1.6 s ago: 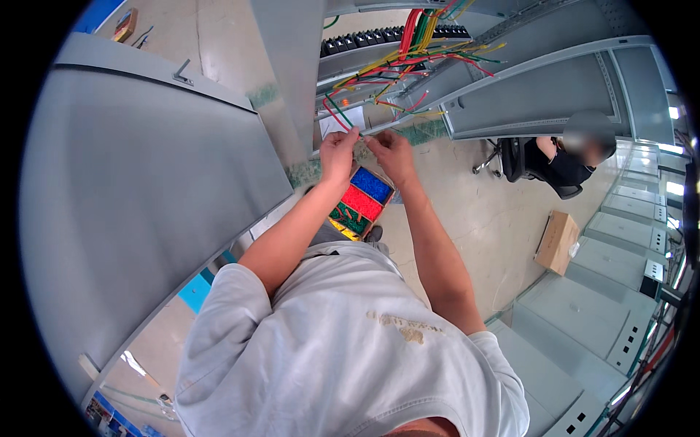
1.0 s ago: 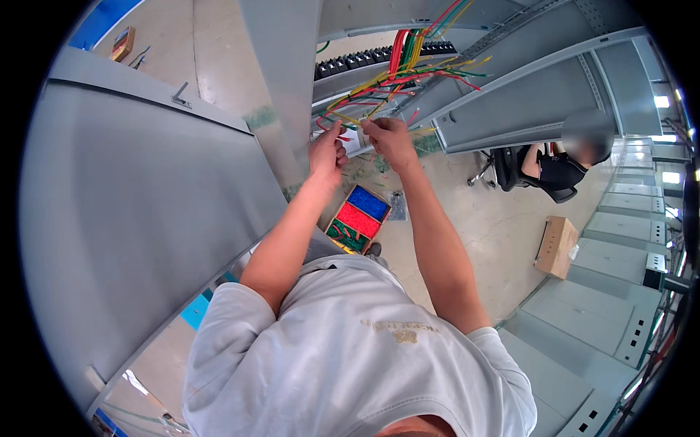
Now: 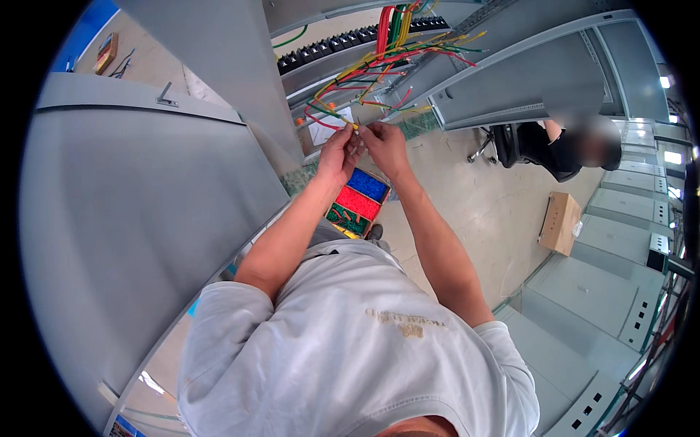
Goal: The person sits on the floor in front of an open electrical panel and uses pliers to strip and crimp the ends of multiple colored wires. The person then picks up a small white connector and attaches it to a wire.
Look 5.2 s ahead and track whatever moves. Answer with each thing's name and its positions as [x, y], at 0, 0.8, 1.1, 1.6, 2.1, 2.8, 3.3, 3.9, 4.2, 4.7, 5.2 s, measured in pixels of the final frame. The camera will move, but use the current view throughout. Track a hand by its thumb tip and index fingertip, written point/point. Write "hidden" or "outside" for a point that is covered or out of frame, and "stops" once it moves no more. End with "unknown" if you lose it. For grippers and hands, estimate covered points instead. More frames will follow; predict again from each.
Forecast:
yellow wire: [337, 115] [341, 109] [338, 91] stops
short red wire: hidden [429, 99] [433, 83] [438, 58] [440, 67] [447, 56] stops
red wire: [462, 58] [462, 58] [462, 58] [462, 58] [462, 58] [462, 58] [462, 58] [466, 58] [468, 58] [474, 59] [479, 55]
left hand: [349, 126]/[353, 129] [346, 119]/[355, 125] [371, 132]/[386, 133] [435, 64]/[444, 73] [436, 76]/[436, 86] [444, 64]/[446, 73] [449, 72]/[449, 80] [445, 39]/[455, 49] [451, 59]/[453, 65] [456, 62]/[453, 70] [434, 60]/[441, 71]
right hand: [363, 130]/[365, 136] [351, 129]/[354, 135] [424, 74]/[419, 90] [453, 73]/[447, 82] [447, 87]/[443, 95] [460, 71]/[457, 82] [461, 79]/[456, 89] [465, 36]/[463, 48] [467, 69]/[467, 78] [468, 72]/[466, 83] [473, 69]/[468, 80]

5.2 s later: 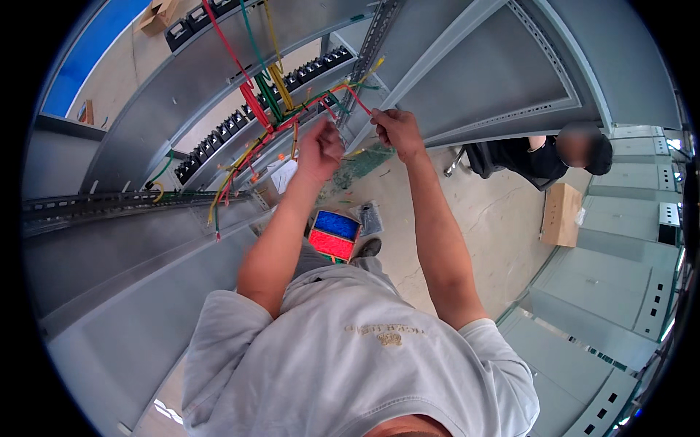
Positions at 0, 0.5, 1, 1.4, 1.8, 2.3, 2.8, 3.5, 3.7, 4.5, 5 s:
green wire: [369, 86] [369, 86] [369, 86] [367, 91] [366, 95] [364, 101] [364, 106] [364, 113] [364, 113] hidden hidden
yellow wire: [374, 69] [374, 69] [374, 69] [374, 69] [374, 69] [374, 69] [374, 58] [377, 111] [374, 111] [364, 78] hidden
left hand: [327, 115]/[338, 124] [373, 118]/[381, 124] [363, 107]/[366, 121] [372, 86]/[377, 98] [376, 100]/[377, 108] [374, 103]/[372, 114] [371, 59]/[382, 66] [394, 124]/[388, 134] [392, 126]/[386, 136] [326, 178]/[333, 186] [336, 166]/[337, 173]
right hand: [376, 110]/[376, 124] [383, 125]/[384, 137] [388, 117]/[388, 133] [378, 82]/[383, 96] [386, 108]/[385, 121] [383, 122]/[385, 131] [382, 45]/[390, 62] [394, 136]/[397, 146] [390, 137]/[396, 146] [358, 163]/[356, 179] [335, 176]/[335, 181]

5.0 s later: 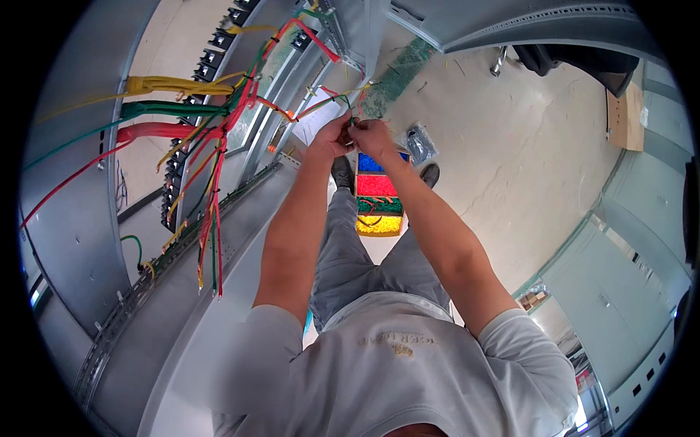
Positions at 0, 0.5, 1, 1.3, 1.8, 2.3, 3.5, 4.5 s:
thin green wire: [343, 101] [364, 103] [348, 104] [348, 104] [348, 104] [348, 104] [348, 104] hidden
thin yellow wire: [359, 88] [359, 88] [359, 88] [363, 103] [366, 111] [363, 120] [367, 102] hidden
thin red wire: [327, 92] [327, 92] [327, 92] [327, 92] [327, 92] [327, 92] [347, 123] hidden
left hand: [348, 110]/[353, 119] [365, 120]/[362, 128] [360, 122]/[366, 123] [345, 117]/[360, 111] [368, 122]/[377, 131] [355, 126]/[363, 134] [347, 134]/[349, 140] [343, 132]/[350, 137]
right hand: [350, 127]/[352, 132] [363, 132]/[363, 133] [378, 96]/[382, 114] [374, 107]/[375, 121] [375, 137]/[373, 147] [376, 131]/[375, 143] [345, 151]/[346, 160] [343, 144]/[347, 150]

